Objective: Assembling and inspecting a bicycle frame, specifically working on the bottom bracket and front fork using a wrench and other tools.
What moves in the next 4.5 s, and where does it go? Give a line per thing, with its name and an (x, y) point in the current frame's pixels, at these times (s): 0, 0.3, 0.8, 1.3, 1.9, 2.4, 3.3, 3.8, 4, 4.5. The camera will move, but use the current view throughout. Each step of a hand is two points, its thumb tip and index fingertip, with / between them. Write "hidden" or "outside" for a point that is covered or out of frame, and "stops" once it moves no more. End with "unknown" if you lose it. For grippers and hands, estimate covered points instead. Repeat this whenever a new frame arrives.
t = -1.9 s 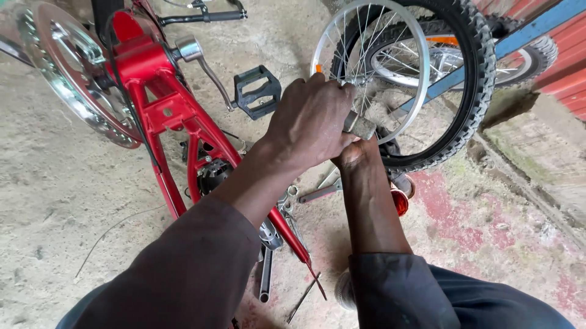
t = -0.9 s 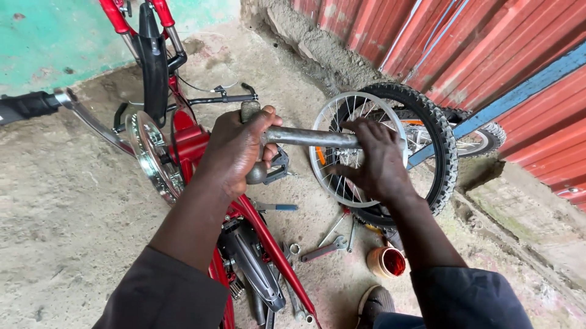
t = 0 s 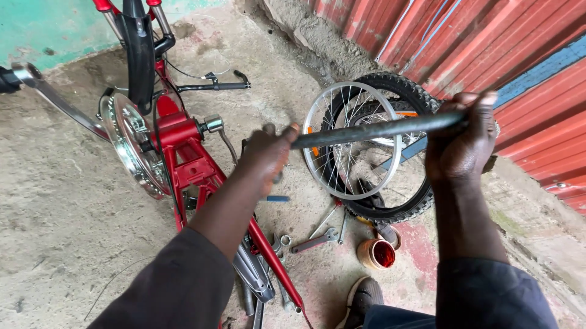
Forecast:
metal ball-peen hammer: (343, 136) (331, 204) hidden hidden hidden hidden hidden hidden hidden hidden
red bicycle frame: (177, 135) (177, 135) (177, 135) (177, 135) (177, 135) (177, 135) (170, 140) (157, 139) (148, 139) (137, 144)
left hand: (295, 128)/(285, 136) (317, 188)/(305, 192) (319, 207)/(307, 204) (314, 211)/(301, 206) (312, 143)/(305, 140) (219, 129)/(220, 131) (157, 185)/(153, 174) (100, 164)/(141, 151) (100, 164)/(138, 150) (82, 162)/(41, 144)
right hand: (476, 95)/(460, 99) (388, 116)/(378, 115) unknown

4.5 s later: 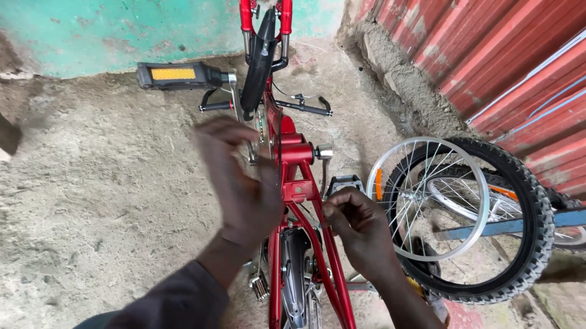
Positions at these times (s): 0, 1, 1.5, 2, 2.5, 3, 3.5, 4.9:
red bicycle frame: (293, 154) (299, 152) (298, 148) (292, 150) (270, 136) (270, 136) (270, 136) (288, 147)
left hand: (267, 160)/(259, 141) (224, 127)/(257, 133) (239, 154)/(253, 150) (220, 133)/(245, 137) (294, 140)/(282, 111) (321, 156)/(324, 160) (345, 231)/(343, 206) (339, 186)/(336, 181)
right hand: (326, 213)/(327, 211) (325, 207)/(305, 222) (327, 217)/(310, 232) (325, 210)/(310, 218) (349, 172)/(383, 132) (390, 167)/(354, 141) (344, 233)/(346, 226) (305, 209)/(301, 219)

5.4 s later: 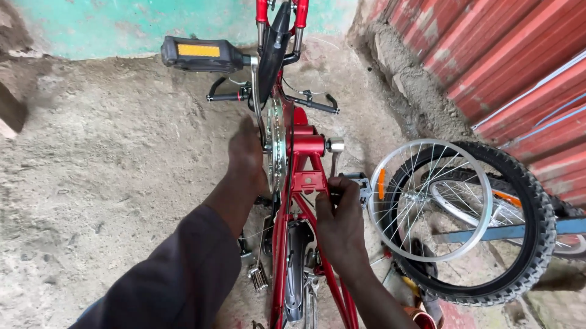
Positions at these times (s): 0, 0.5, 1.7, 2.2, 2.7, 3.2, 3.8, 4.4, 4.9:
red bicycle frame: (305, 146) (333, 141) (360, 133) (340, 101) (305, 135) (305, 147) (309, 157) (289, 161) (268, 143)
left hand: (241, 117)/(266, 122) (305, 124)/(325, 136) (310, 93)/(326, 100) (319, 77)/(332, 94) (318, 97)/(330, 108) (313, 116)/(320, 124) (313, 138)/(305, 157) (276, 182)/(271, 166) (250, 172)/(244, 157)
right hand: (322, 198)/(331, 185) (378, 193)/(368, 208) (333, 194)/(343, 225) (358, 182)/(376, 200) (392, 155)/(406, 143) (372, 168)/(417, 148) (359, 160)/(336, 169) (354, 161)/(321, 147) (328, 136)/(301, 134)

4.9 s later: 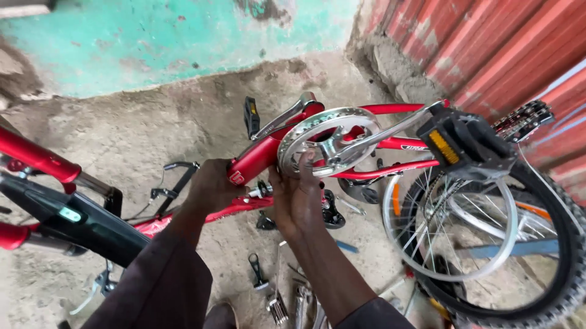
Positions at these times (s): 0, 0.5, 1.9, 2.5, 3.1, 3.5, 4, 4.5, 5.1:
red bicycle frame: (252, 164) (312, 139) (328, 169) (331, 172) (355, 176) (388, 194) (442, 223) (434, 188) (390, 166)
left hand: (245, 189)/(238, 175) (310, 148)/(309, 136) (257, 234)/(248, 248) (219, 232)/(180, 253) (225, 245)/(223, 237) (321, 324)/(321, 298) outside (376, 189)/(366, 193) (368, 219)/(361, 200)
right hand: (317, 149)/(290, 149) (376, 94)/(348, 104) (307, 279)/(313, 258) (293, 273)/(302, 236) (239, 281)/(237, 231) outside outside (454, 282)/(409, 289) (369, 181)/(374, 179)

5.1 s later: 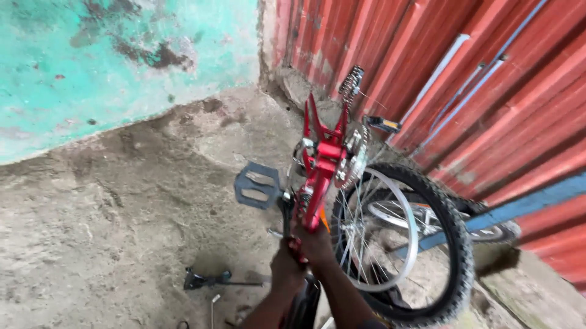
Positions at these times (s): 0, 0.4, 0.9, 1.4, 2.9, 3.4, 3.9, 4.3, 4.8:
red bicycle frame: (313, 208) (303, 203) (297, 186) (307, 220) (303, 196) (292, 180) (290, 191) (321, 212) (314, 209)
left hand: (306, 261)/(297, 243) (301, 242)/(295, 228) (296, 214)/(299, 211) (267, 203)/(303, 213) (288, 314)/(289, 311) (303, 295)/(304, 274) (308, 275)/(312, 260) (322, 285)/(292, 244) (334, 249)/(321, 267)
right hand: (295, 229)/(300, 225) (290, 215)/(292, 205) (296, 194)/(295, 186) (436, 260)/(377, 258) (293, 201)/(303, 200) (293, 184)/(297, 183) (355, 204)/(337, 210) (376, 286)/(383, 255) (363, 269)/(356, 275)

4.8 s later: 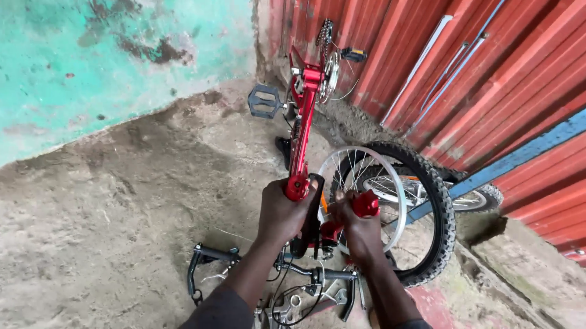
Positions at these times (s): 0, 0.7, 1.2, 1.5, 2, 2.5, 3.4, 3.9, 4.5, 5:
red bicycle frame: (300, 146) (281, 145) (277, 145) (278, 148) (278, 162) (269, 163) (292, 155) (316, 160) (303, 161) (302, 157)
left hand: (321, 185)/(310, 202) (321, 196)/(312, 171) (313, 194)/(303, 184) (265, 143)/(275, 151) (302, 180)/(311, 177) (296, 167)/(312, 187) (326, 188)/(318, 179) (313, 165)/(312, 170) (300, 246)/(292, 284) (305, 268)/(323, 282)
right hand: (346, 201)/(341, 208) (359, 112)/(338, 124) (302, 123)/(306, 118) (336, 127)/(322, 132) (356, 201)/(364, 177) (362, 188)/(350, 197) (358, 192)/(354, 193) (353, 178)/(346, 199) (329, 226)/(354, 212) (332, 255)/(339, 235)

